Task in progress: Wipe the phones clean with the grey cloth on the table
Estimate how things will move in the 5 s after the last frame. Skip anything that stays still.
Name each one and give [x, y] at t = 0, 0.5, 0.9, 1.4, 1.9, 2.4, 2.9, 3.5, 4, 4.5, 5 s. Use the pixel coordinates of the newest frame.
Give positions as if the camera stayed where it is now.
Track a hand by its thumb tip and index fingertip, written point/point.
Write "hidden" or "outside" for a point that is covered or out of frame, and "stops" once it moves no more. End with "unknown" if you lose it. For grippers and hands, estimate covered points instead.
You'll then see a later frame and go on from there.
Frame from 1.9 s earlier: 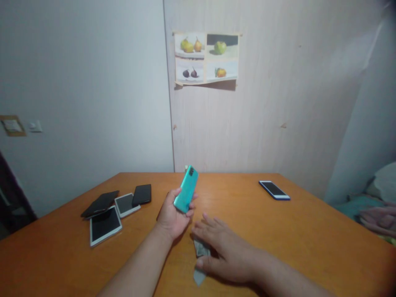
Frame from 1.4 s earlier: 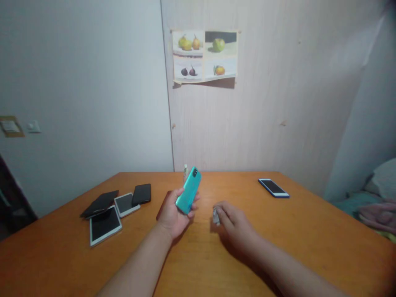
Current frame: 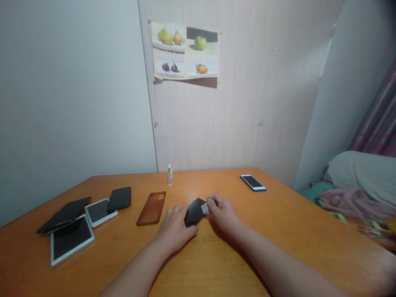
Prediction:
grey cleaning cloth: [207, 206] [203, 209] [200, 211] [198, 210] [208, 201] [207, 207] [192, 219] [203, 210] [210, 204] [203, 207] [191, 220]
left hand: [195, 227]/[194, 214] [202, 217]/[201, 209] [201, 214]/[203, 217] [197, 210]/[199, 211] [182, 199]/[183, 200] [195, 239]/[184, 219] [195, 235]/[191, 213] [195, 236]/[189, 211] [194, 236]/[190, 211] [194, 235]/[189, 208] [193, 234]/[185, 197]
right hand: [210, 203]/[207, 205] [205, 206]/[203, 206] [201, 211]/[201, 213] [204, 208]/[197, 206] [208, 201]/[208, 198] [211, 206]/[207, 207] [196, 225]/[192, 220] [202, 217]/[198, 211] [207, 210]/[206, 205] [201, 214]/[199, 209] [192, 221]/[188, 215]

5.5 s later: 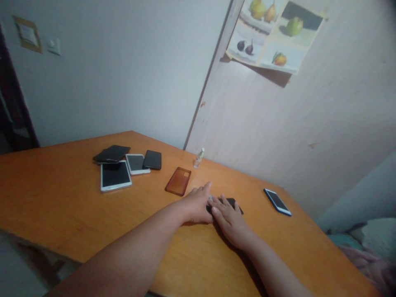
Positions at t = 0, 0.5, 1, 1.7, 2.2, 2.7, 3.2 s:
grey cleaning cloth: [210, 200] [211, 201] [213, 201] [231, 200] [236, 206] [236, 210] [229, 208]
left hand: [211, 221]/[211, 184] [212, 220]/[211, 186] [212, 220]/[212, 189] [213, 222]/[212, 189] [213, 222]/[213, 194] [214, 222]/[214, 198] [213, 222]/[213, 200]
right hand: [215, 209]/[210, 200] [218, 209]/[214, 201] [219, 209]/[215, 201] [229, 207]/[227, 199] [234, 217]/[231, 208] [235, 220]/[230, 214] [230, 218]/[224, 213]

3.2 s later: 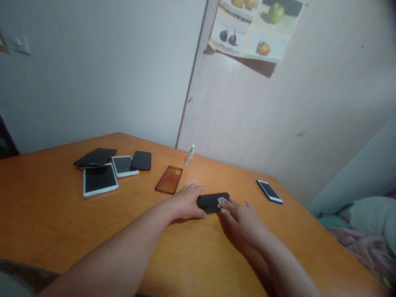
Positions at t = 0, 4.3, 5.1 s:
left hand: [206, 217]/[205, 195] [227, 171]/[261, 197] [210, 176]/[206, 177]

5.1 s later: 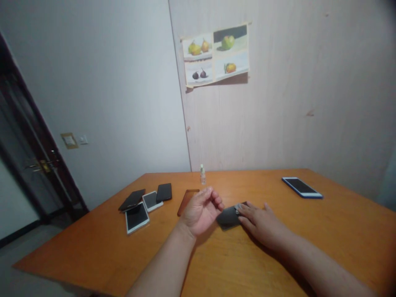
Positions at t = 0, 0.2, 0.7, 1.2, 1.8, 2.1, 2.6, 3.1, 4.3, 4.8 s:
grey cleaning cloth: [238, 209] [238, 207] [246, 205] [246, 204] [231, 211] [246, 204] [246, 202] [246, 201] [230, 216] [256, 205]
left hand: [213, 191]/[211, 193] [209, 189]/[207, 197] [205, 188]/[203, 193] [212, 194]/[210, 203] [215, 208]/[212, 211] [219, 213]/[214, 209] [227, 230]/[223, 210] [229, 230]/[224, 208] [227, 229]/[225, 212] [229, 220]/[220, 212]
right hand: [240, 218]/[235, 211] [240, 219]/[235, 211] [244, 214]/[243, 208] [242, 213]/[241, 206] [235, 222]/[230, 212] [241, 214]/[240, 206] [242, 210]/[242, 202] [241, 209]/[239, 202] [236, 225]/[232, 227] [257, 207]/[255, 204]

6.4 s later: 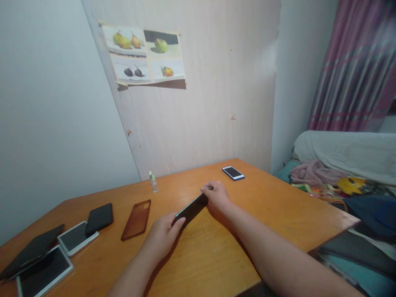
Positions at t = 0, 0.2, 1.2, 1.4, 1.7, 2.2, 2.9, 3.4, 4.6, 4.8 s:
teal phone with black screen: [192, 210] [191, 211] [199, 200] [187, 212] [187, 212] [189, 210] [180, 200] [183, 197] stops
grey cleaning cloth: [209, 189] [198, 202] [179, 219] [187, 210] [185, 212] [201, 192] [201, 198] [197, 190] [181, 222] [193, 198]
left hand: [184, 219]/[180, 230] [184, 219]/[180, 229] [185, 219]/[187, 223] [185, 219]/[184, 227] [185, 219]/[182, 228] [182, 218]/[178, 227] [173, 208]/[174, 213] [174, 209]/[174, 209] stops
right hand: [201, 190]/[203, 193] [196, 195]/[198, 197] [181, 217]/[176, 224] [191, 202]/[189, 209] [187, 207]/[183, 211] [200, 192]/[199, 193] [200, 195]/[203, 197] [199, 184]/[201, 188] [181, 210]/[186, 219] [195, 189]/[197, 200]

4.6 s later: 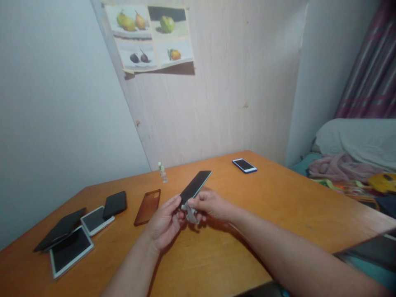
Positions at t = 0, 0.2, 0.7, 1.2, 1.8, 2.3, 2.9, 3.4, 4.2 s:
teal phone with black screen: [194, 188] [193, 189] [194, 190] [193, 190] [195, 191] [194, 192] [193, 194] [196, 194] [196, 197]
grey cleaning cloth: [190, 213] [202, 189] [210, 181] [213, 179] [213, 178] [215, 177] [209, 179] [212, 177] [211, 182]
right hand: [189, 201]/[194, 210] [203, 181]/[206, 191] [209, 174]/[209, 184] [208, 175]/[211, 182] [213, 171]/[215, 181] [215, 173]/[217, 178] [208, 179]/[209, 182] [211, 177]/[214, 180] [208, 181]/[210, 184]

